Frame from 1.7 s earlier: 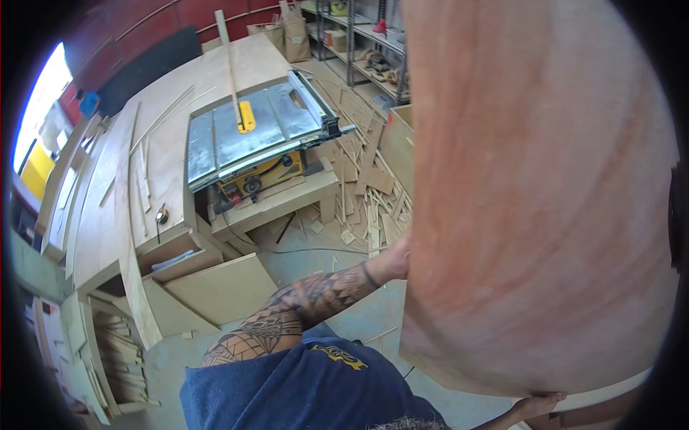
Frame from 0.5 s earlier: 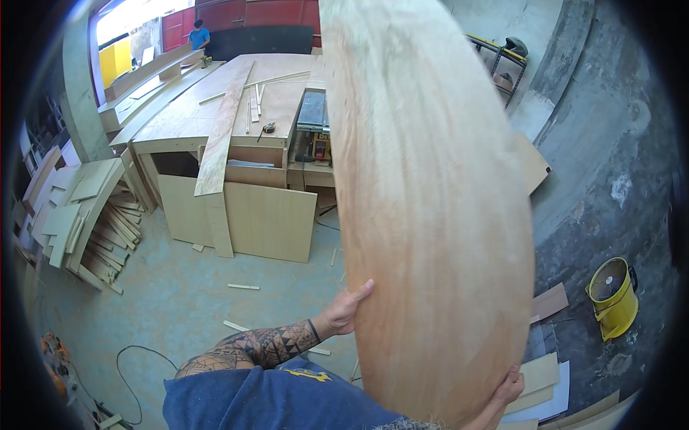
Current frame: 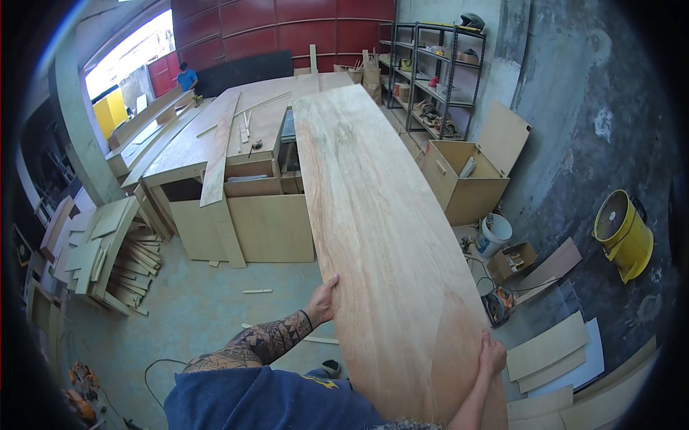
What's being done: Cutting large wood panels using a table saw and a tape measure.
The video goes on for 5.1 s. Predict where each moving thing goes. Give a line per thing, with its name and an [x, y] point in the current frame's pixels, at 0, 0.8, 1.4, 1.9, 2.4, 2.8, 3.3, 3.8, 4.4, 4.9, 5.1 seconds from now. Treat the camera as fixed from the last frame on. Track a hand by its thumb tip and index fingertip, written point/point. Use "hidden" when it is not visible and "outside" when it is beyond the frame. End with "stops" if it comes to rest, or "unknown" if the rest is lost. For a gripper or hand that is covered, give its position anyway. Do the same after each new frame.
large plywood panel: [393, 258] [368, 273] [359, 272] [394, 363] [380, 334] [385, 335] [386, 318] [380, 312] [383, 312] [375, 313] [375, 312]
left hand: [339, 275]/[351, 278] [316, 279]/[331, 285] [333, 350]/[346, 356] [333, 334]/[347, 339] [331, 340]/[346, 346] [338, 340]/[351, 346] [335, 318]/[359, 329] [323, 312]/[344, 319] unknown
right hand: [485, 333]/[490, 349] [445, 323]/[452, 340] [455, 351]/[459, 355] unknown

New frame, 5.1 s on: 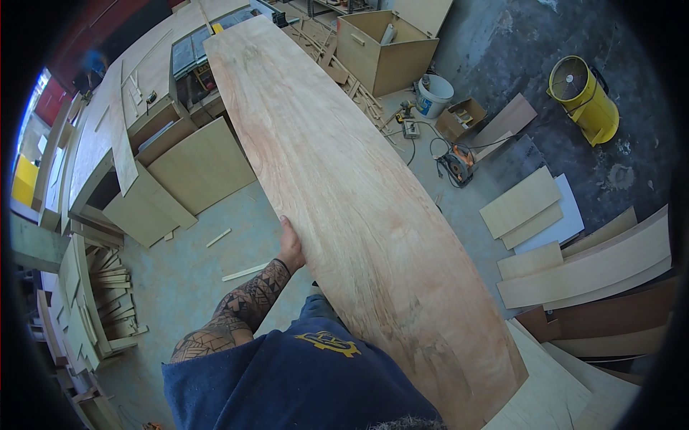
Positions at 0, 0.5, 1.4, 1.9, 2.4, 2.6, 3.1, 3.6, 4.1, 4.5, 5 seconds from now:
large plywood panel: [350, 199] [347, 194] [338, 184] [330, 169] [320, 157] [318, 149] [311, 143] [308, 142] [313, 146] [308, 136] [294, 120]
right hand: [489, 429]/outside [468, 429]/outside [427, 419]/[430, 422] [419, 411]/[421, 414] [412, 405]/[414, 407] [413, 401]/[415, 402] [412, 392]/[412, 392] [413, 384]/[412, 383] [419, 376]/[414, 374] [414, 371]/[409, 369] [402, 360]/[396, 357]

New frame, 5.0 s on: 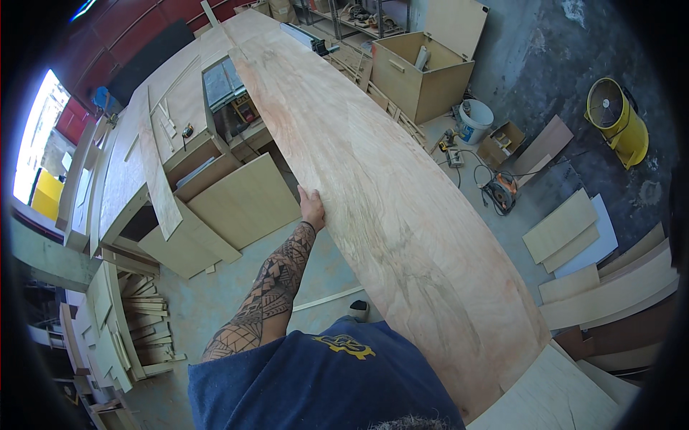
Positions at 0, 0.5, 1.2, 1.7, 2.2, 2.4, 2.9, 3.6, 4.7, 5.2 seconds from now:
large plywood panel: [357, 167] [349, 150] [347, 143] [345, 145] [339, 138] [332, 126] [320, 114] [304, 93] [297, 84] [286, 74]
left hand: [319, 191]/[302, 185] [309, 174]/[294, 169] [301, 162]/[284, 158] [341, 225]/[338, 219] [335, 223]/[335, 220] [336, 227]/[335, 224] [325, 203]/[324, 204] [302, 159]/[303, 161] [305, 179]/[290, 172] [288, 152]/[275, 149]

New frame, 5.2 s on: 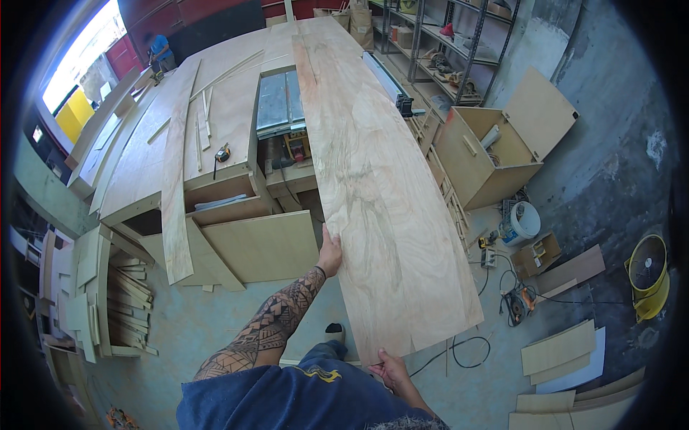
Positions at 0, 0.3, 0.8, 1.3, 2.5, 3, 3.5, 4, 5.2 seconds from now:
large plywood panel: [361, 134] [350, 120] [341, 104] [346, 90] [340, 73] [339, 64] [336, 62] [332, 58] [334, 50]
left hand: [334, 232]/[319, 220] [334, 213]/[320, 202] [325, 179]/[314, 171] [315, 165]/[302, 160] [315, 161]/[305, 154] [313, 136]/[302, 129] [317, 173]/[308, 163] [311, 149]/[302, 141] [304, 117]/[302, 115]
right hand: [382, 348]/[375, 353] [379, 328]/[372, 334] [369, 281]/[361, 288] [375, 272]/[380, 272] [384, 212]/[374, 176] [376, 180]/[367, 148] [368, 162]/[367, 148] [360, 137]/[357, 126] [348, 102]/[347, 95]

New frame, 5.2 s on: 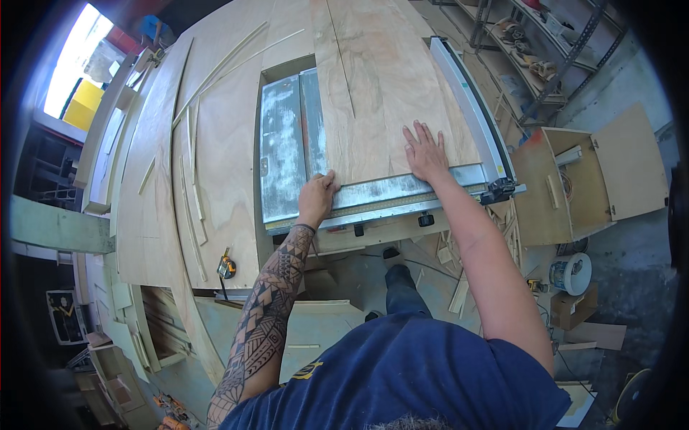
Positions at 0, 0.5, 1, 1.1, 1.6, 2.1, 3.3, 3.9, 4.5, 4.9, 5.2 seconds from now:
large plywood panel: [382, 43] [373, 30] [373, 23] [371, 21] outside [283, 7] [171, 228] [161, 208] [166, 180] [158, 153] [158, 153]
narrow plywood strip: hidden hidden [324, 9] [324, 9] [324, 9] [324, 9] [324, 9] [324, 9] [324, 9] [308, 24] [293, 17]
left hand: [337, 184]/[334, 175] [327, 135]/[325, 129] [313, 127]/[306, 122] [296, 142]/[290, 137] [291, 253]/[288, 249] [260, 166]/[284, 158] outside [210, 416]/[218, 407] [278, 360]/[236, 350] [252, 366]/[215, 370] [270, 362]/[240, 368]
right hand: [409, 146]/[407, 127] [395, 104]/[392, 88] [398, 99]/[397, 87] [417, 102]/[426, 89] [454, 91]/[456, 99] [352, 89]/[356, 86] [217, 265]/[225, 264] [338, 240]/[335, 240] [301, 224]/[294, 223] [322, 124]/[336, 125] [302, 107]/[304, 115]

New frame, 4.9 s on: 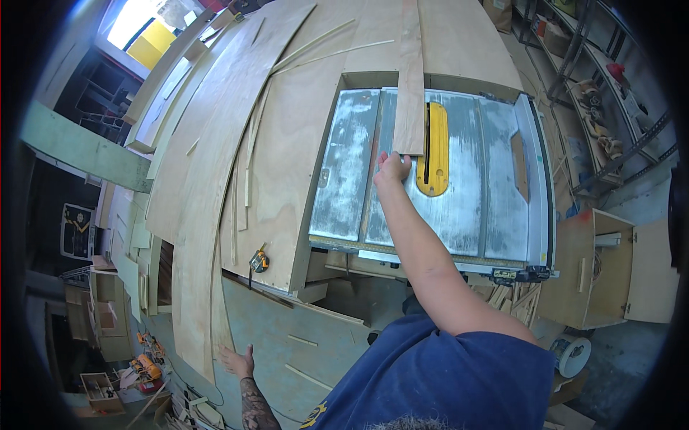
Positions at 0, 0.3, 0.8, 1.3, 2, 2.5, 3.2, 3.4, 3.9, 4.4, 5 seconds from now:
narrow plywood strip: [411, 54] [397, 41] [291, 205] [339, 135] [356, 111] [231, 229] outside outside outside outside outside
long thin wood slat: hidden [417, 42] [417, 42] [417, 42] [413, 35] [311, 183] [315, 364] [304, 373] [307, 428] outside outside
left hand: [253, 352]/[217, 345] [272, 356]/[243, 353] [276, 291]/[288, 281] [295, 329]/[299, 323] [297, 341]/[301, 340] [288, 335]/[301, 321] [295, 386]/[299, 367] [282, 403]/[284, 394] outside outside outside
right hand: [394, 152]/[406, 155] [378, 128]/[378, 136] [291, 305]/[294, 304] [374, 119]/[382, 112] [421, 84]/[429, 81] [316, 234]/[319, 243] [315, 328]/[329, 336] [332, 315]/[350, 320] [322, 229]/[328, 225] [237, 358]/[237, 333] outside/[202, 428]

